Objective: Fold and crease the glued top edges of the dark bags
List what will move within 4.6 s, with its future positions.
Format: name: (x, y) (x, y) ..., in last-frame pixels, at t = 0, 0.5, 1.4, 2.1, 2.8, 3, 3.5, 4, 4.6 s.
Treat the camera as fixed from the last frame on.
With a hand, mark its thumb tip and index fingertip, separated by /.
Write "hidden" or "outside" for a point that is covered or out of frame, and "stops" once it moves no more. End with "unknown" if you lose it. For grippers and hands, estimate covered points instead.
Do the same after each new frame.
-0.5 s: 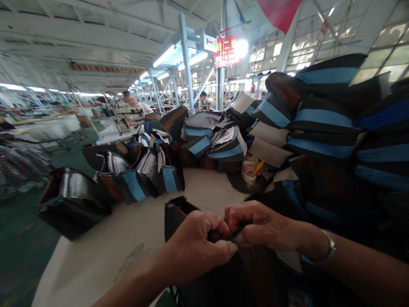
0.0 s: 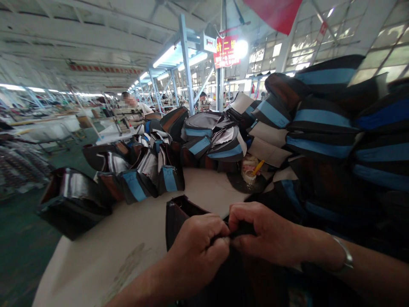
dark bag with brown and blue side stripes: (227, 266) (220, 272) (231, 286) (212, 285) (213, 276) (214, 271) (214, 270) (219, 271) (221, 270)
left hand: (223, 242)/(221, 254) (227, 221)/(223, 252) (222, 241)/(219, 270) (197, 256)/(181, 262) (215, 257)/(211, 255) (216, 252)/(214, 249) (212, 252)/(216, 247) (217, 243)/(211, 251) (214, 238)/(212, 257)
right hand: (241, 244)/(237, 237) (242, 247)/(243, 254) (250, 256)/(251, 261) (216, 247)/(220, 240) (220, 262)/(222, 244) (221, 255)/(223, 241) (223, 246)/(223, 241) (223, 238)/(220, 236) (233, 248)/(229, 252)

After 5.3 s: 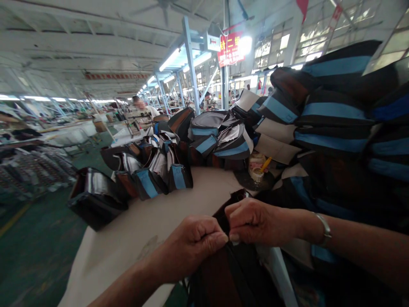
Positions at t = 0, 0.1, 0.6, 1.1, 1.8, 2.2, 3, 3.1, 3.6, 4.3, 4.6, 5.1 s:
dark bag with brown and blue side stripes: (233, 260) (234, 261) (232, 259) (227, 252) (219, 258) (222, 264) (225, 266) (225, 267) (226, 267) (230, 272) (237, 274) (233, 278)
left hand: (228, 236)/(215, 254) (216, 218)/(220, 249) (216, 230)/(206, 241) (220, 209)/(215, 214) (207, 199)/(207, 216) (242, 253)/(234, 246) (240, 253)/(236, 253) (244, 259)/(233, 252) (231, 252)/(236, 255) (245, 264)/(243, 277) (241, 267)/(245, 278) (206, 242)/(206, 244)
right hand: (232, 243)/(251, 239) (232, 240)/(248, 240) (225, 229)/(240, 230) (223, 225)/(227, 224) (250, 264)/(250, 250) (249, 258)/(249, 246) (245, 256)/(247, 250) (244, 255)/(245, 251) (246, 255)/(246, 244) (266, 249)/(259, 256) (264, 264)/(262, 265) (247, 262)/(244, 240)

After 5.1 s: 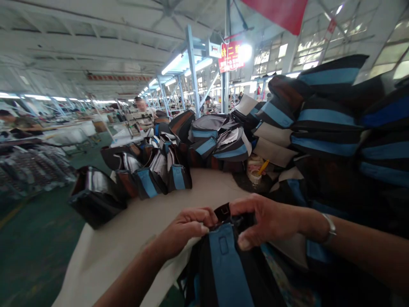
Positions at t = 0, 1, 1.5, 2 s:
dark bag with brown and blue side stripes: (230, 264) (232, 251) (232, 252) (233, 259)
left hand: (205, 233)/(206, 236) (232, 236)/(230, 236) (231, 224)/(224, 239) (237, 236)/(224, 250)
right hand: (243, 249)/(241, 233) (241, 226)/(240, 226) (242, 220)/(237, 223) (247, 217)/(241, 221)

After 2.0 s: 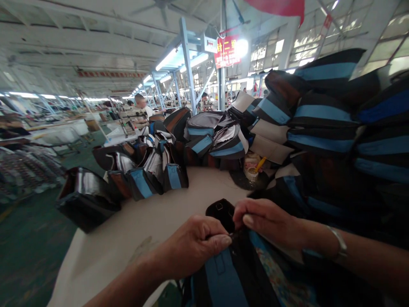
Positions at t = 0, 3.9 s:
dark bag with brown and blue side stripes: (229, 264) (253, 87)
right hand: (244, 220)/(237, 224) (241, 120)/(243, 122)

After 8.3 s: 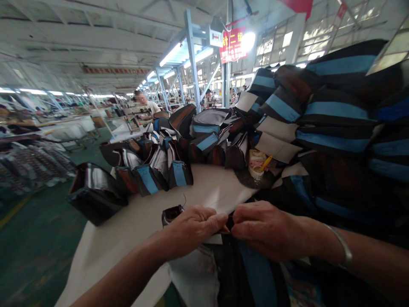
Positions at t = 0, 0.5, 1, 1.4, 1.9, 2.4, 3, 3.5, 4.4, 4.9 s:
dark blue-striped bag with patterned lining: (220, 264) (228, 264) (243, 254) (217, 275) (217, 284) (219, 280) (221, 287) (225, 283) (222, 275) (243, 265)
left hand: (229, 219)/(219, 241) (234, 240)/(225, 255) (216, 216)/(215, 229) (207, 254)/(205, 258) (225, 273)/(220, 279) (211, 266)/(214, 275) (221, 256)/(212, 276) (226, 261)/(213, 279) (211, 273)/(193, 289) (233, 213)/(234, 207)
right hand: (244, 236)/(240, 242) (242, 226)/(244, 233) (234, 226)/(231, 216) (238, 306)/(232, 254) (237, 304)/(228, 253) (226, 255)/(224, 251) (232, 259)/(236, 265) (230, 264)/(241, 265) (251, 238)/(247, 226) (228, 232)/(237, 230)

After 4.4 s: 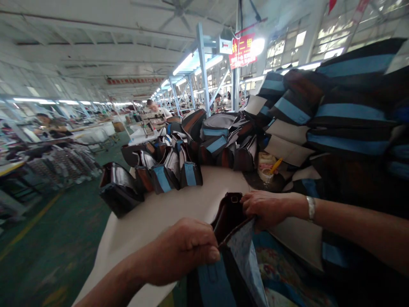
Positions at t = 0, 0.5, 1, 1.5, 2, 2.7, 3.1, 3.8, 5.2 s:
dark blue-striped bag with patterned lining: (229, 260) (248, 252) (221, 252) (224, 263) (224, 262) (224, 263) (225, 266) (248, 254) (236, 257)
left hand: (219, 250)/(204, 263) (239, 205)/(241, 202) (216, 214)/(213, 222) (240, 245)/(232, 248) (235, 246)/(230, 249) (224, 240)/(225, 251) (236, 245)/(229, 257) (226, 241)/(217, 250) (231, 242)/(228, 246)
right hand: (258, 234)/(254, 223) (235, 223)/(243, 223) (252, 241)/(244, 227) (250, 257)/(238, 230) (243, 247)/(236, 232) (237, 237)/(236, 238) (246, 241)/(246, 244) (241, 240)/(237, 230) (241, 239)/(237, 231)

